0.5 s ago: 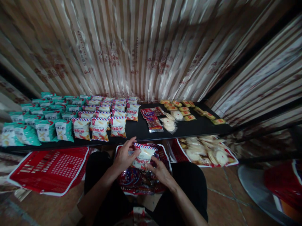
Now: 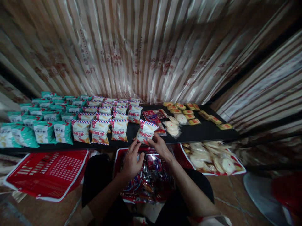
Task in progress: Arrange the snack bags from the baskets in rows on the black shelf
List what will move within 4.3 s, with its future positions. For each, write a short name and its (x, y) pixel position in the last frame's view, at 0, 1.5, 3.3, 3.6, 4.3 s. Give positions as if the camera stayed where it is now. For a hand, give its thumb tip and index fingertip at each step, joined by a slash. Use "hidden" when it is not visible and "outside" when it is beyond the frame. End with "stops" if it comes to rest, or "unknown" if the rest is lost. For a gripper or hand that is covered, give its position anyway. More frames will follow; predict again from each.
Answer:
white snack bag with striped edges: (146, 132) (133, 118) stops
white snack bag with striped edges: hidden hidden (135, 164) (139, 174) (145, 172)
left hand: (141, 153)/(141, 143) (138, 139)/(136, 131) (130, 168)/(131, 160) (136, 183)/(141, 173) (137, 185)/(135, 178)
right hand: (147, 139)/(147, 133) (135, 123)/(139, 115) (140, 160)/(138, 163) unknown

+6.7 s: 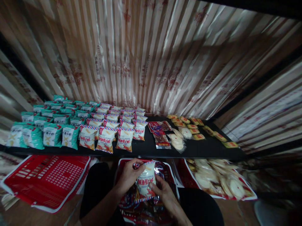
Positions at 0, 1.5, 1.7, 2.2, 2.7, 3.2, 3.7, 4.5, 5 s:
white snack bag with striped edges: (145, 180) (141, 140) (140, 139) stops
left hand: (144, 167)/(144, 166) (133, 162)/(134, 154) (132, 161)/(133, 153) (131, 159)/(131, 151) (130, 158)/(130, 150) (129, 160)/(131, 151) (122, 168)/(126, 156) (72, 140)/(78, 136) (75, 143)/(82, 142)
right hand: (151, 183)/(147, 175) (143, 142)/(143, 139) (142, 142)/(144, 138) (141, 143)/(145, 137) (141, 143)/(147, 136) (146, 145)/(150, 140) (152, 159)/(155, 152) (122, 166)/(127, 158) (101, 158)/(103, 152)

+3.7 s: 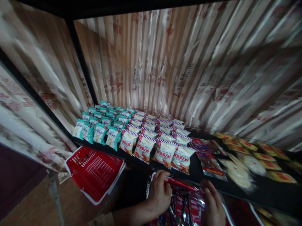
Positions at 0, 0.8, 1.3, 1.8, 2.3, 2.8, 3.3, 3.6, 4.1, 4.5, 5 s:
left hand: (166, 189)/(171, 176) (121, 144)/(127, 142) (125, 148)/(131, 149) (124, 159)/(130, 156) (124, 158)/(130, 156) (127, 158)/(133, 155) (127, 157)/(133, 155) (128, 158)/(133, 157) (138, 170)/(145, 167) (146, 170)/(151, 165) (146, 166)/(148, 156)
right hand: (207, 191)/(207, 183) (173, 189)/(173, 179) (148, 170)/(146, 163) (136, 151)/(135, 144) (136, 140)/(136, 137) (132, 126)/(133, 126) (131, 124)/(131, 125) (135, 123)/(133, 123) (149, 128)/(147, 130) (147, 137)/(145, 137) (145, 136)/(144, 137)

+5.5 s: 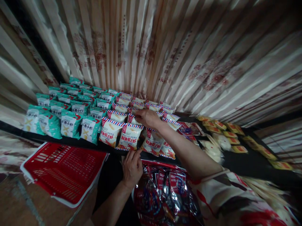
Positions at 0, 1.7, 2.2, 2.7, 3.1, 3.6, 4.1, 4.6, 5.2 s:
right hand: (137, 118)/(137, 118) (143, 160)/(122, 157) unknown

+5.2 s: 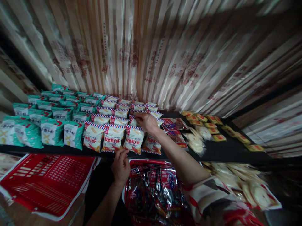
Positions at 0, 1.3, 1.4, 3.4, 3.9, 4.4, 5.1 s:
left hand: (124, 157)/(129, 152) (129, 158)/(136, 158) (130, 158)/(137, 158) (134, 159)/(140, 159) (134, 158)/(140, 159) (134, 158)/(140, 159) (136, 167)/(141, 163)
right hand: (138, 119)/(135, 119) (140, 105)/(139, 106) (139, 105)/(138, 105) (159, 107)/(155, 110) (164, 106)/(156, 108) unknown

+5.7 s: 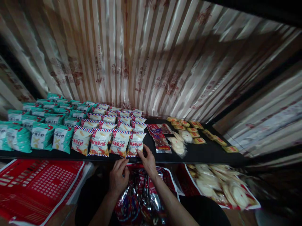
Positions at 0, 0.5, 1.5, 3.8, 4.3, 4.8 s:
left hand: (125, 166)/(130, 160) (126, 162)/(132, 161) (128, 161)/(133, 160) (133, 165)/(137, 167) (133, 166)/(137, 169) (134, 173)/(137, 176)
right hand: (140, 150)/(142, 144) (139, 150)/(141, 146) (151, 137)/(146, 133) unknown

